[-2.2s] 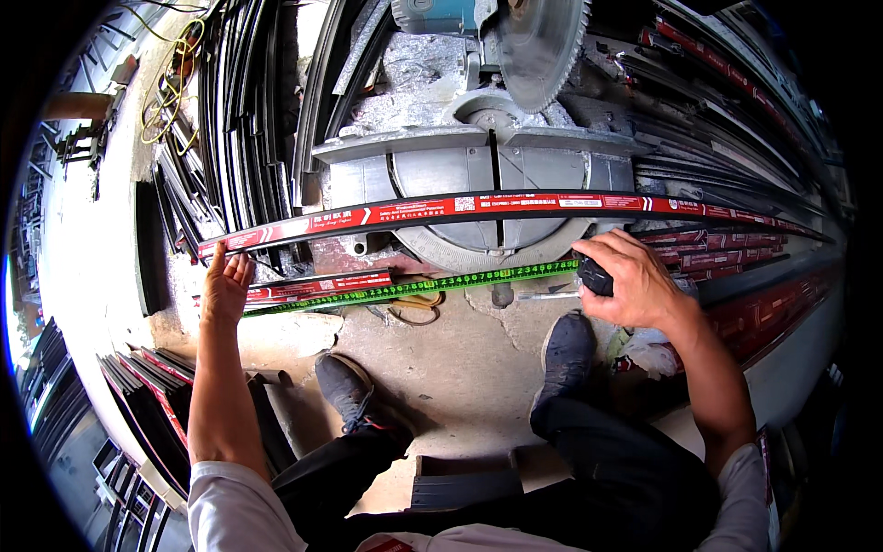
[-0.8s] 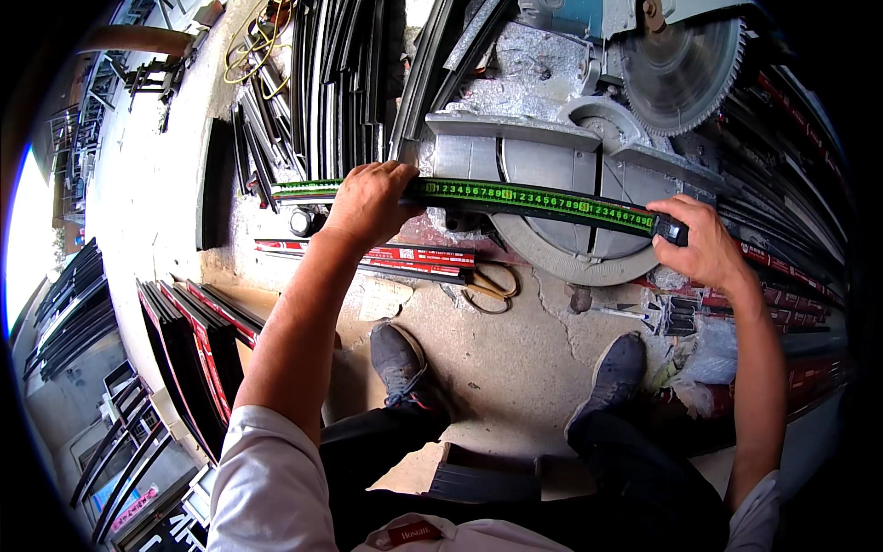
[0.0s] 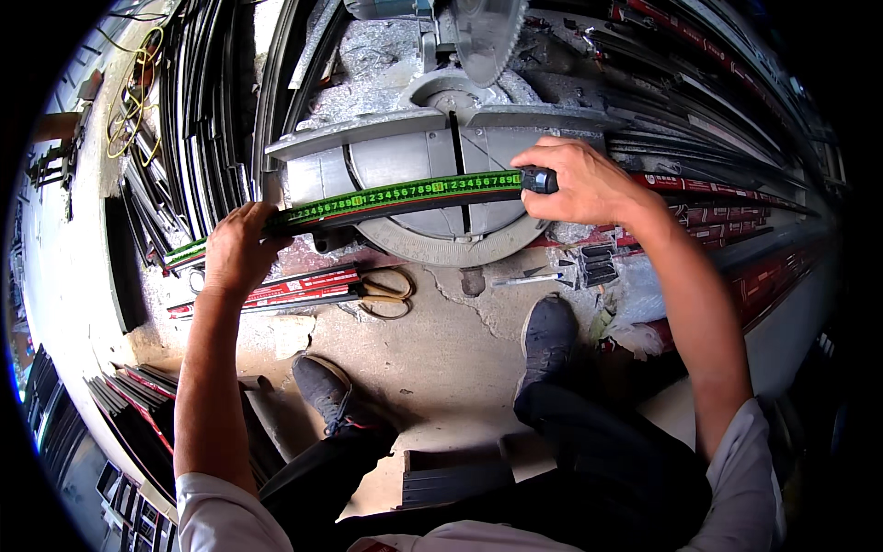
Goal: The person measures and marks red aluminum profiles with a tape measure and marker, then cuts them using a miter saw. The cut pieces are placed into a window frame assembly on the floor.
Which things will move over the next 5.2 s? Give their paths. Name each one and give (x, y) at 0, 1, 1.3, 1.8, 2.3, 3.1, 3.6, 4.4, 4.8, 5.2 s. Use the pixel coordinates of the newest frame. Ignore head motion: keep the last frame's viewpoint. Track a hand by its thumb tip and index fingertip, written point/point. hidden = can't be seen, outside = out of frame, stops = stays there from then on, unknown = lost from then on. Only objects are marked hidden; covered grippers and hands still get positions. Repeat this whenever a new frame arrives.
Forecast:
long red aluminum profile: (448, 201) (472, 178) (473, 178) (471, 174) (470, 175) (465, 177) (409, 188) (456, 185) (473, 181) (474, 181)
black tape measure with green blade: (414, 192) (418, 197) (419, 196) (418, 195) (417, 195) (408, 197) (375, 206) (393, 208) (410, 205) (410, 203)
right hand: (534, 198)/(526, 163) (510, 184)/(520, 179) (511, 187)/(516, 177) (509, 186)/(516, 177) (510, 186)/(515, 176) (508, 186)/(517, 176) (521, 190)/(529, 178) (516, 197)/(521, 182) stops

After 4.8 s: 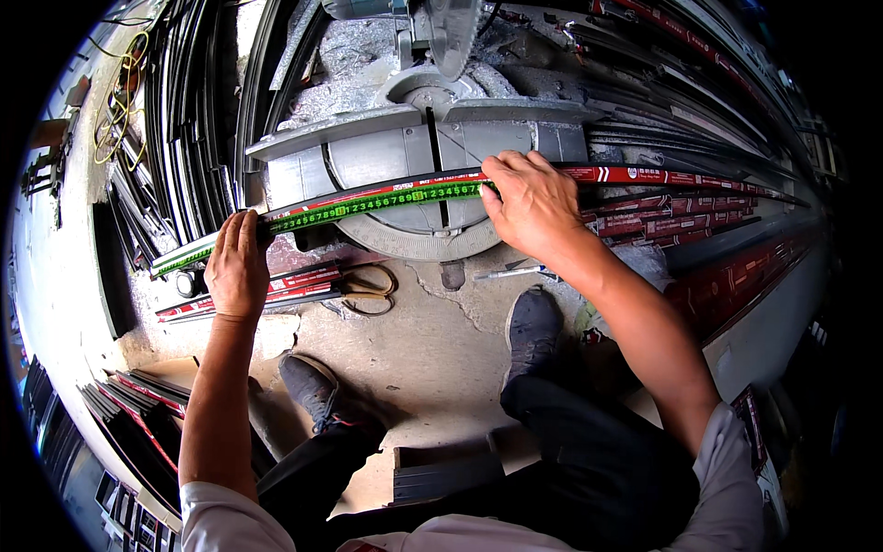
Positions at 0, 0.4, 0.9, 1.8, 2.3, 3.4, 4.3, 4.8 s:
long red aluminum profile: (448, 175) (449, 175) (452, 173) (461, 172) (462, 172) (476, 175) stops
black tape measure with green blade: (386, 201) (387, 199) (390, 199) (414, 193) stops
white marker with blue end: (509, 272) (509, 272) (509, 272) (509, 272) (509, 272) (504, 272) (518, 243) (507, 248)
translucent marker cap: hidden hidden hidden hidden hidden (476, 275) (469, 250) (460, 255)
left hand: (262, 237)/(250, 211) (260, 237)/(250, 211) (262, 238)/(249, 210) (450, 243)/(444, 182) stops
right hand: (491, 191)/(495, 175) (490, 189)/(494, 172) (488, 188)/(491, 172) (486, 189)/(489, 169) (485, 190)/(492, 168) (503, 269)/(504, 283) (519, 242)/(517, 234) (491, 255)/(496, 244)

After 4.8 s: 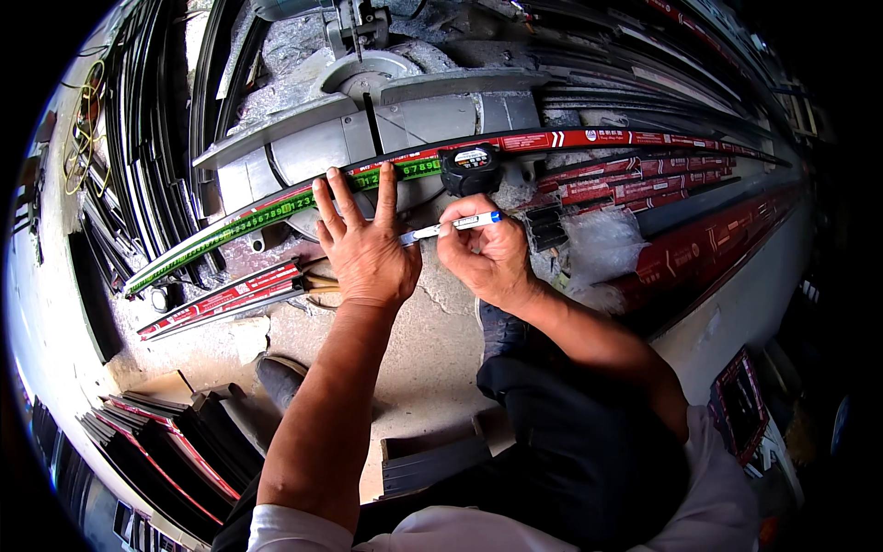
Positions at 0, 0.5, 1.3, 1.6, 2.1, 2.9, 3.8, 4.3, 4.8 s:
long red aluminum profile: (421, 153) (402, 159) (374, 164) (375, 164) (373, 165) hidden (372, 164) (374, 164) (394, 160)
white marker with blue end: (458, 225) (434, 133) (412, 143) (410, 145) (408, 146) (411, 145) (409, 144) (408, 143) (469, 185)
right hand: (441, 234)/(445, 222) (418, 149)/(422, 134) (406, 155)/(401, 142) (405, 159)/(402, 145) (405, 159)/(402, 146) (405, 156)/(400, 143) (405, 155)/(401, 143) (405, 154)/(401, 141) (458, 191)/(461, 179)

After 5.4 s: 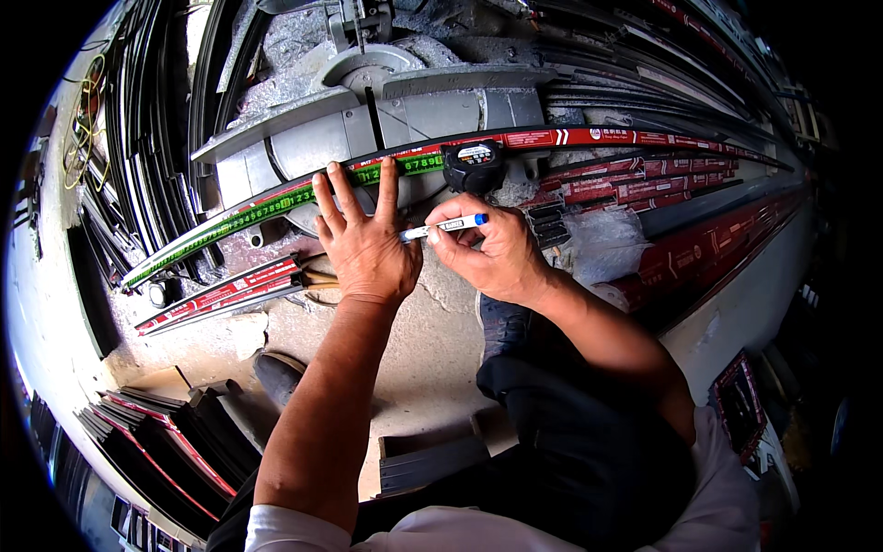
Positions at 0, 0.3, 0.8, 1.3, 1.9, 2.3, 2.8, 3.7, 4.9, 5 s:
long red aluminum profile: (421, 150) (423, 149) (421, 150) (423, 148) (418, 150) (422, 149) (427, 148) (421, 149) (369, 168) (365, 170)
black tape measure with green blade: (366, 174) (366, 173) (362, 176) (363, 174) (361, 177) (367, 173) (391, 188) (376, 313) (371, 320) (371, 320)
white marker with blue end: (450, 226) (444, 222) (486, 222) (474, 268) (487, 244) stops
translucent marker cap: (411, 235) (413, 232) (440, 235) (460, 260) (457, 266) (457, 266) (457, 266) hidden hidden hidden
left hand: (410, 223)/(390, 157) (408, 227)/(390, 157) (405, 229)/(387, 157) (405, 228)/(386, 156) (409, 227)/(391, 158) (406, 225)/(391, 158) (384, 231)/(360, 168) (220, 239)/(211, 219) (217, 223)/(212, 211) (220, 222)/(213, 207)
right hand: (435, 237)/(433, 226) (426, 233)/(427, 225) (483, 219)/(478, 222) (466, 267)/(472, 259) (479, 239)/(496, 230) (455, 193)/(461, 141) (456, 212)/(457, 164) (458, 292)/(456, 263) (572, 150)/(562, 120) (572, 151)/(562, 121)

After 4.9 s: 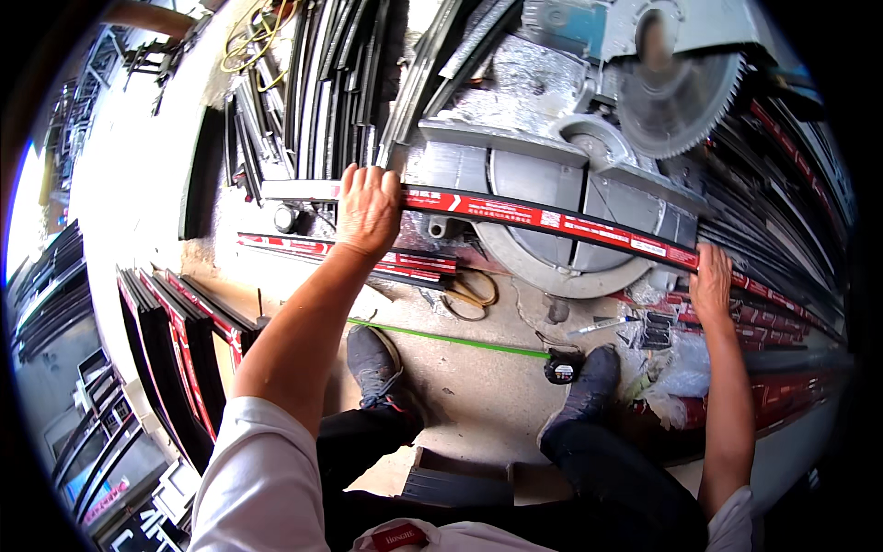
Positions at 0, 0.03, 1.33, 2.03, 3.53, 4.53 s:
long red aluminum profile: (545, 219) (541, 219) (572, 229) (574, 229) (587, 188) (589, 188)
left hand: (384, 194)/(385, 181) (387, 196)/(388, 179) (259, 194)/(265, 201) (378, 198)/(390, 169) (387, 152)/(386, 144) (386, 159)/(389, 152)
right hand: (694, 272)/(697, 244) (693, 272)/(696, 245) (691, 270)/(695, 240) (690, 266)/(692, 239) (695, 237)/(700, 206) (696, 239)/(701, 210)

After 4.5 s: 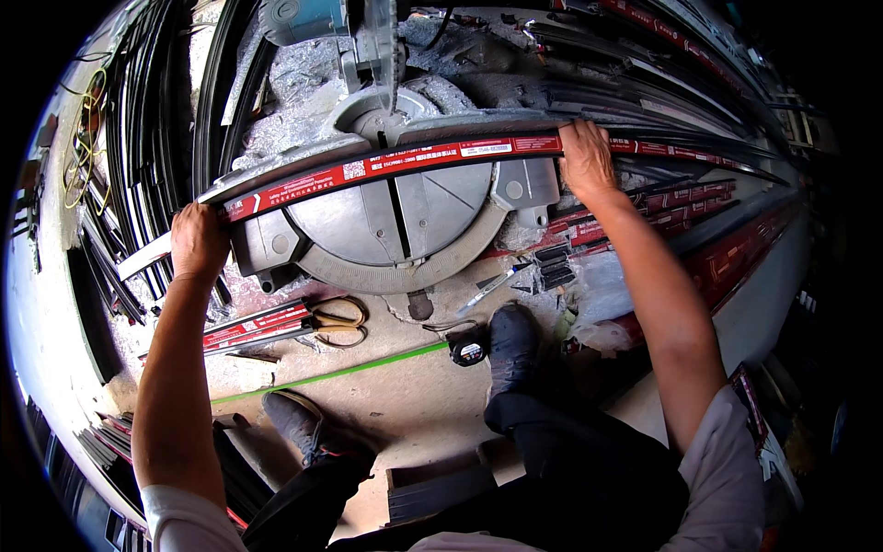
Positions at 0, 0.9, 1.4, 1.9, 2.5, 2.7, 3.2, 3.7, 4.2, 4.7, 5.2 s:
long red aluminum profile: (414, 157) (420, 157) (422, 155) (422, 158) (422, 157) (426, 157) (422, 157) (423, 156) (426, 153) (436, 155) (391, 164)
miter saw head with teal handle: (377, 39) (377, 39) (377, 39) (377, 39) (377, 39) (377, 39) (377, 39) (377, 39) (377, 39) outside (333, 61)
left hand: (214, 226)/(214, 217) (219, 219)/(215, 212) (219, 219)/(218, 212) (218, 220)/(219, 212) (215, 219)/(217, 209) (216, 221)/(218, 209) (216, 219)/(217, 211) (221, 216)/(217, 209) (225, 209)/(219, 204) (226, 209)/(225, 206) (215, 206)/(211, 204)
right hand: (565, 155)/(559, 123) (526, 160)/(549, 106) (527, 157)/(553, 107) (526, 159)/(554, 109) (532, 160)/(551, 107) (532, 160)/(553, 106) (519, 161)/(549, 107) (520, 161)/(549, 112) (550, 104)/(590, 70) unknown

